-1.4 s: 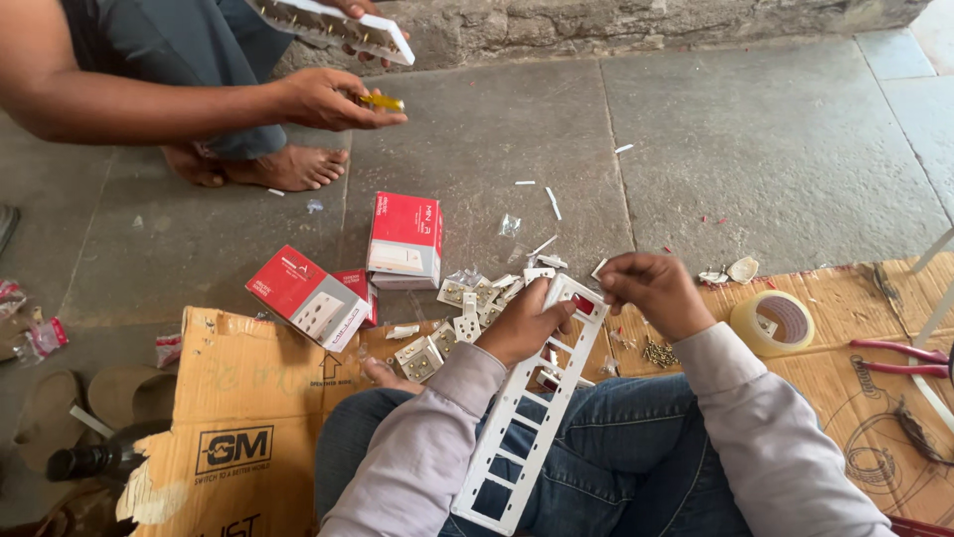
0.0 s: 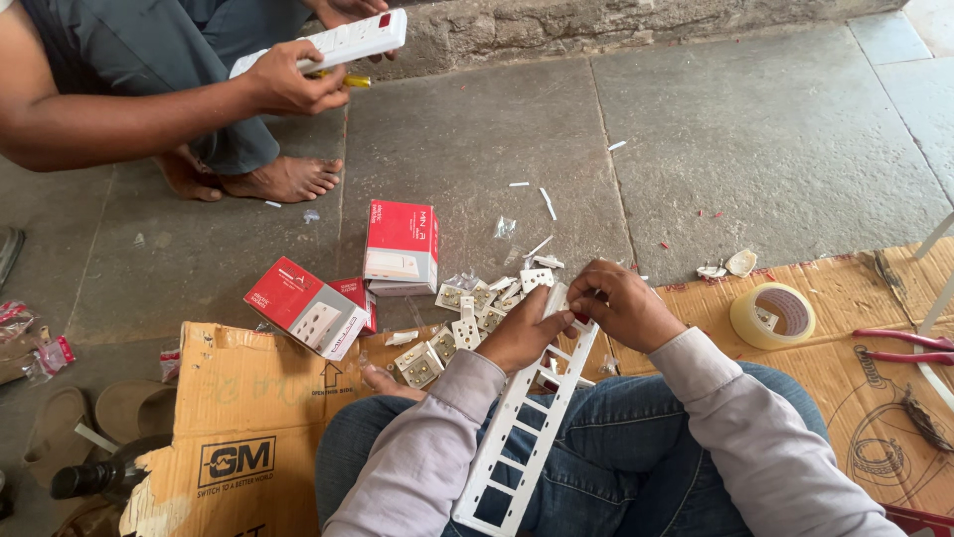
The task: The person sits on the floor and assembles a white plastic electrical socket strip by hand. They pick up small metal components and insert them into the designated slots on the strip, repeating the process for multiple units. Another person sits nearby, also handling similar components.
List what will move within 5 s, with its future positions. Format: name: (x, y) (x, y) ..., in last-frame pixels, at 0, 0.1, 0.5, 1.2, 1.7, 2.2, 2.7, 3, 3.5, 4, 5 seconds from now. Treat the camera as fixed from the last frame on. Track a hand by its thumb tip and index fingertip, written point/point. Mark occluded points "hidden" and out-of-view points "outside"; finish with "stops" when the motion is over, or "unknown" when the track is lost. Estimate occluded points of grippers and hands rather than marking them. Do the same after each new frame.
white plastic socket strip frame with red indicator: (525, 412) (524, 412) (526, 412) (528, 419) (541, 401) (532, 346) (528, 350) (476, 358) stops
left hand: (570, 314)/(567, 308) (570, 313)/(567, 306) (573, 314)/(568, 308) (577, 326)/(573, 314) (587, 320)/(567, 279) (608, 361)/(611, 285) (585, 321)/(583, 258) (482, 267)/(490, 222) (488, 273)/(487, 226) (488, 276)/(488, 229) (499, 278)/(497, 232)
right hand: (575, 306)/(574, 299) (576, 305)/(573, 298) (572, 298)/(572, 296) (570, 314)/(584, 311) (599, 272)/(597, 277) (613, 254)/(604, 256) (651, 260)/(652, 260) (640, 328)/(637, 328) (675, 340)/(682, 333) (699, 297)/(699, 297) (666, 298)/(667, 303)

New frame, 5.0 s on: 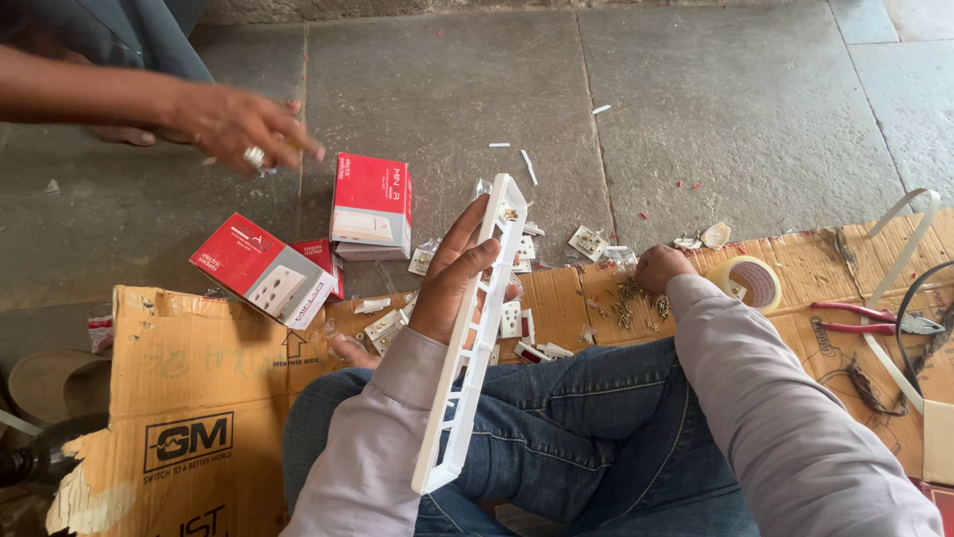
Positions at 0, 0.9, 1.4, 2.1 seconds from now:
white plastic socket strip frame with red indicator: (471, 334) (474, 337) (485, 353) (499, 358)
left hand: (493, 247)/(489, 198) (485, 246)/(501, 209) (524, 261)/(538, 236) (541, 273)/(543, 245)
right hand: (641, 270)/(641, 276) (608, 244)/(607, 251) (575, 274)/(578, 269) (567, 275)/(569, 270)

